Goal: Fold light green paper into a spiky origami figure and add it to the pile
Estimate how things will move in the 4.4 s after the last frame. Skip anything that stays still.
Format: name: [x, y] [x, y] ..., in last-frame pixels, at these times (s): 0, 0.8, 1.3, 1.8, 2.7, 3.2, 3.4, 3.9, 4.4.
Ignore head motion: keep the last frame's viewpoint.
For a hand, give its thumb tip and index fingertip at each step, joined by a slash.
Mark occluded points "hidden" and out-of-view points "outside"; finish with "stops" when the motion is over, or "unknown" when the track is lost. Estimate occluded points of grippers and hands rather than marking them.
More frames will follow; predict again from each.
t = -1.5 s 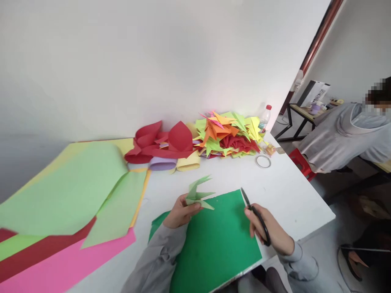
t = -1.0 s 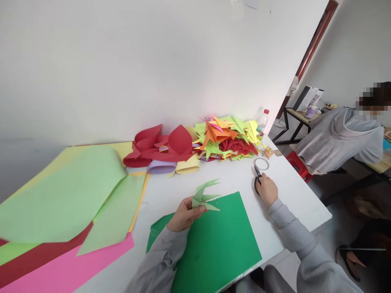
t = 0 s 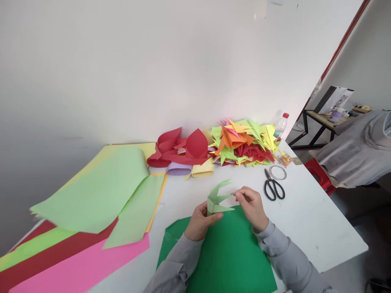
left hand: [222, 213]/[219, 208] [221, 216]/[221, 214] [219, 213]/[214, 220] [219, 213]/[214, 220] [220, 213]/[220, 220] [219, 218]/[217, 223] [219, 218]/[215, 223] [218, 220]/[217, 219] [219, 220]/[218, 218]
right hand: [237, 193]/[235, 197] [229, 218]/[226, 217] [230, 216]/[225, 218] [227, 221]/[225, 218] [232, 217]/[228, 217] [231, 218]/[226, 222] [231, 218]/[227, 223] [265, 191]/[263, 191] [272, 188]/[274, 188]

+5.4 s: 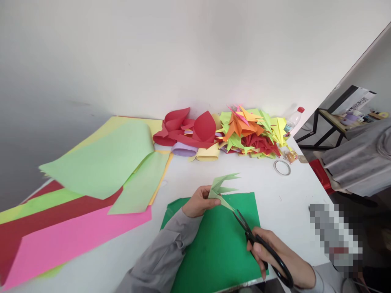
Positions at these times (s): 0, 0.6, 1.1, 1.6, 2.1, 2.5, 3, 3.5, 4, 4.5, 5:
light green origami figure: [218, 190] [219, 191] [219, 192] [220, 191] [223, 195] [222, 195] [222, 196] [225, 199] stops
black scissors: [257, 243] [256, 238] [266, 240] [277, 250] [270, 254] [269, 253] [270, 252] [262, 247] [256, 244] [255, 249] [254, 251]
left hand: [220, 203]/[218, 200] [222, 205]/[219, 202] [224, 204]/[219, 200] [227, 205]/[223, 199] [227, 208]/[222, 205] [225, 207]/[222, 204] [225, 209]/[220, 205] [228, 214]/[224, 209] [229, 216]/[225, 210] [227, 217]/[223, 211] [226, 218]/[222, 211]
right hand: [253, 246]/[255, 254] [247, 241]/[253, 249] [248, 247]/[254, 251] [257, 255]/[260, 257] [255, 251]/[263, 260] [258, 252]/[262, 261] [257, 253]/[263, 260] [252, 247]/[260, 257] [249, 242]/[249, 255] [249, 242]/[246, 260] [249, 244]/[245, 263]

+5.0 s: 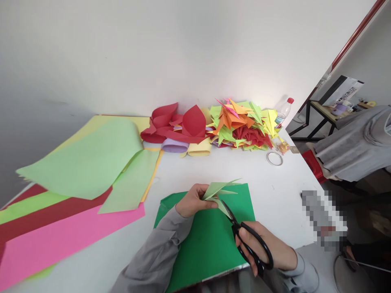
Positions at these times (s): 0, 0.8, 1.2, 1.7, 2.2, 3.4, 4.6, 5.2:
light green origami figure: [214, 192] [213, 192] [209, 188] [211, 179] [214, 178] [212, 183] [218, 188] [215, 187]
black scissors: [241, 232] [239, 234] [244, 233] [271, 163] stops
left hand: [218, 208]/[215, 202] [217, 208]/[212, 202] [213, 202]/[211, 197] [216, 190]/[213, 191] [218, 184]/[213, 195] [223, 189]/[219, 185] [221, 184]/[222, 197] [208, 177]/[222, 198]
right hand: [239, 228]/[237, 246] [239, 228]/[234, 252] [242, 234]/[239, 251] [271, 167]/[275, 167] [219, 186]/[221, 179] [229, 184]/[229, 180] [224, 188]/[225, 185] [225, 188]/[226, 184]

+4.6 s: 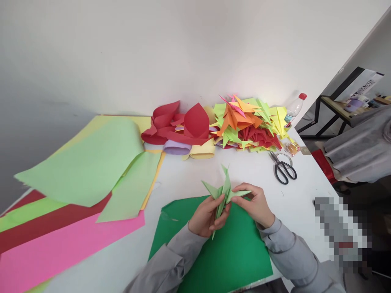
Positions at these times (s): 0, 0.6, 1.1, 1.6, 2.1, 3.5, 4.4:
light green origami figure: [224, 196] [220, 195] [222, 198] [219, 200] [216, 198] [210, 203] [212, 203]
left hand: [227, 192]/[228, 206] [213, 184]/[228, 207] [238, 210]/[231, 210] [232, 204]/[229, 192] [233, 200]/[223, 187] [221, 196]/[221, 192] [224, 199]/[222, 193]
right hand: [231, 197]/[232, 193] [231, 196]/[232, 191] [231, 202]/[229, 195] [229, 205]/[225, 198] [237, 194]/[234, 194] [241, 196]/[230, 194] [235, 199]/[238, 196]

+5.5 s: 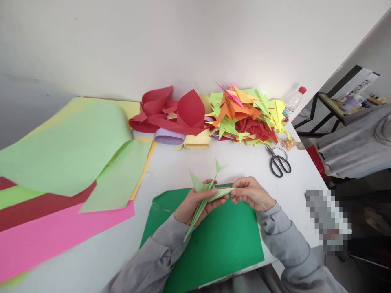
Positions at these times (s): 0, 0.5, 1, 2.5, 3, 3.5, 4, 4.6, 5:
right hand: [231, 193]/[231, 191] [231, 191]/[232, 192] [231, 191]/[231, 191] [236, 178]/[232, 182] [231, 184]/[230, 187] stops

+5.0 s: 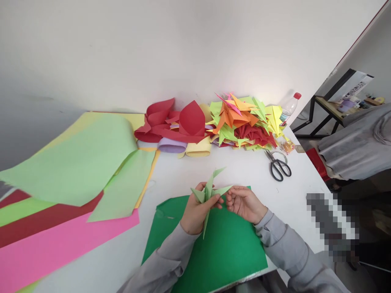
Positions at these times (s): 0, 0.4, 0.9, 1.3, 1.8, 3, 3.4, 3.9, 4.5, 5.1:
light green origami figure: [208, 195] [207, 195] [210, 195] [208, 195] [208, 199] [207, 197] [214, 211] [223, 186] [224, 190] [221, 197]
left hand: [225, 194]/[215, 189] [224, 193]/[213, 188] [226, 194]/[215, 188] [223, 193]/[213, 186] [216, 190]/[221, 189] [218, 191]/[220, 185] [226, 203]/[232, 194] [218, 188]/[220, 183] [222, 192]/[224, 188] [214, 194]/[219, 185]
right hand: [229, 190]/[230, 195] [228, 191]/[229, 191] [232, 190]/[229, 199] [236, 186]/[230, 193] [233, 186]/[230, 188] [228, 195]/[228, 195] [224, 206]/[226, 202] [232, 190]/[232, 191] [231, 193]/[226, 193] [227, 198]/[226, 198]

